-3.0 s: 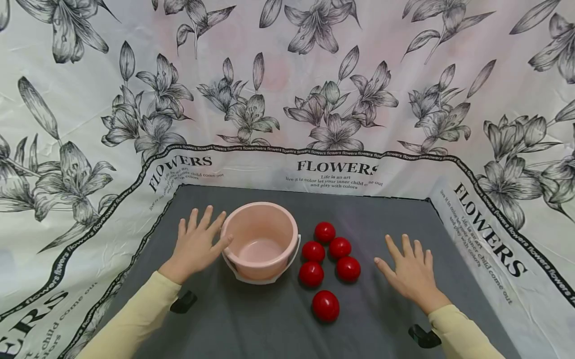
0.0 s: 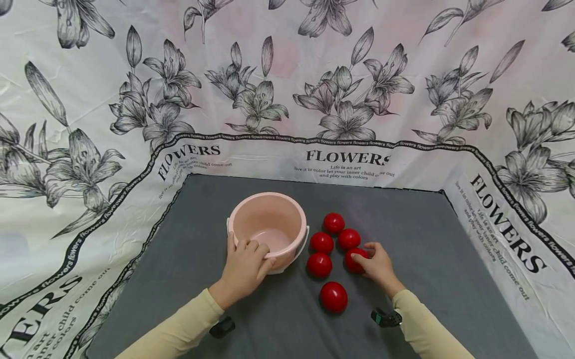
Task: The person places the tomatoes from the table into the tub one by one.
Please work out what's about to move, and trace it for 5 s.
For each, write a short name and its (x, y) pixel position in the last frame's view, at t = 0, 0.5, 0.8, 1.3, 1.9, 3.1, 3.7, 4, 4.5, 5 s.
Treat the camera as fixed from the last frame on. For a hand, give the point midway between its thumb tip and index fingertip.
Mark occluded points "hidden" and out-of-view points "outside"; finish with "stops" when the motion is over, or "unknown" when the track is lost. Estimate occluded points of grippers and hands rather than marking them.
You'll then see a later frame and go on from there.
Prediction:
red tomato: (357, 261) (357, 262) (358, 263) (364, 267) (358, 240) (273, 213) (265, 225) (267, 226) (282, 238) (282, 238)
right hand: (362, 251) (362, 252) (362, 253) (367, 255) (363, 228) (277, 204) (265, 218) (266, 220) (268, 215) (267, 209)

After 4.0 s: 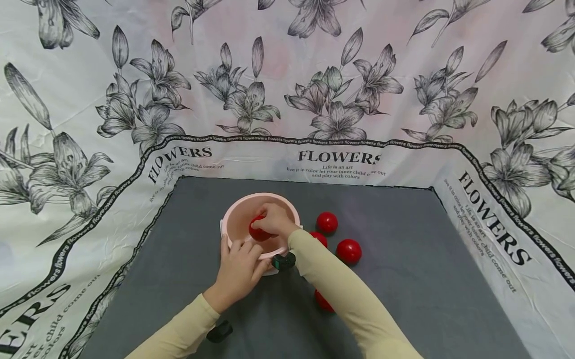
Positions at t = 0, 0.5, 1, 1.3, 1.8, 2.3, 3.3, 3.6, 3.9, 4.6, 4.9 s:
red tomato: (261, 227) (276, 239) stops
red tomato: (349, 252) (349, 252) (349, 252) (349, 252) (349, 252) (349, 252) (349, 252) (349, 250) (348, 249) (347, 249) (359, 235)
right hand: (260, 221) (261, 216) (260, 210) (282, 203) (365, 201) (398, 220) (362, 240) (355, 240) (351, 239) (352, 239) (363, 224)

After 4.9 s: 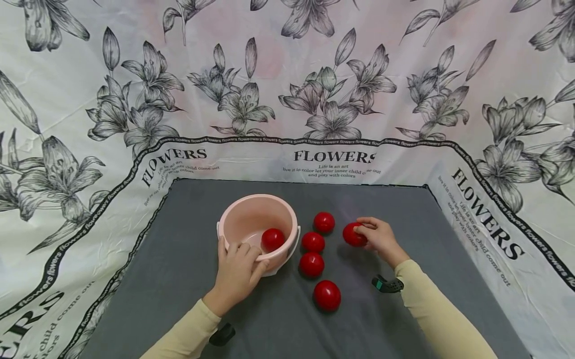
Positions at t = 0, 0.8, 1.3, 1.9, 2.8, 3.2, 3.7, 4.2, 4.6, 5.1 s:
red tomato: (355, 234) (305, 194) (263, 214) (257, 228) (263, 251) hidden hidden hidden hidden hidden
right hand: (359, 222) (309, 183) (266, 205) (258, 221) (263, 212) (304, 195) (369, 215) (378, 247) (357, 266) (329, 277)

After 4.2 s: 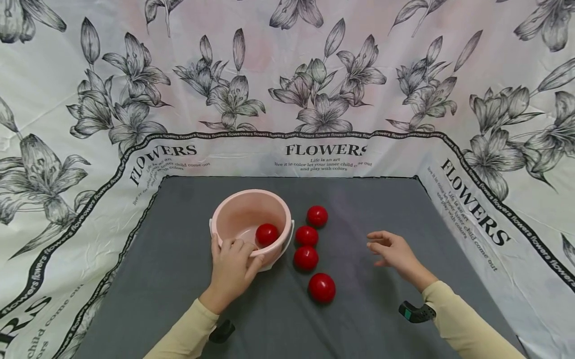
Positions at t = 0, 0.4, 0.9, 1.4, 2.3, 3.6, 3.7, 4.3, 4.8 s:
red tomato: (322, 287) (322, 287) (321, 288) (321, 287) (335, 274) (276, 200) (268, 203) (250, 218) (248, 225)
right hand: (370, 239) (350, 259) (323, 270) (318, 278) (334, 263) (277, 189) (269, 191) (249, 209) (245, 217)

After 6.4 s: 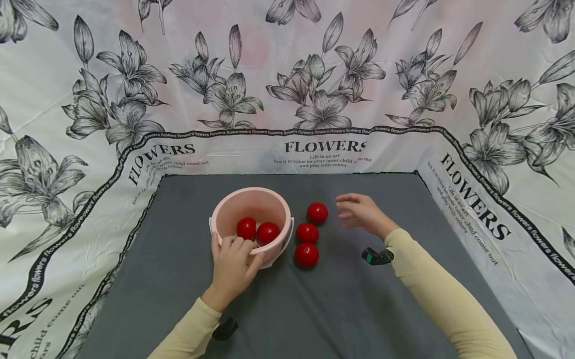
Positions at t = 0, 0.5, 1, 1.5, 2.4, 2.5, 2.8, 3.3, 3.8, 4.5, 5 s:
red tomato: (306, 233) (306, 233) (306, 233) (306, 232) (301, 233) (302, 232) (305, 224) (312, 196) (285, 182) (255, 212) (254, 218)
right hand: (340, 202) (351, 223) (335, 233) (313, 225) (305, 223) (305, 223) (309, 214) (316, 186) (287, 173) (257, 204) (255, 211)

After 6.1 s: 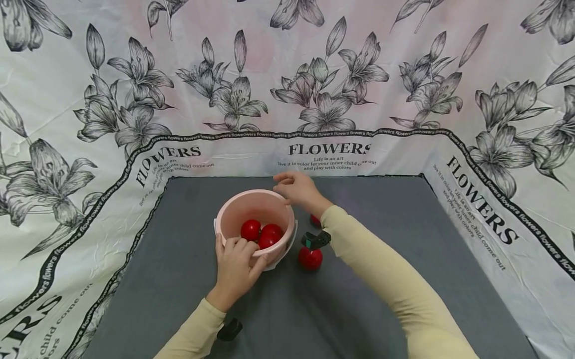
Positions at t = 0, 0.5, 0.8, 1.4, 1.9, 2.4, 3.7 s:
right hand: (279, 184) (324, 175) (347, 181) (354, 196) (339, 206) (328, 205) (317, 210)

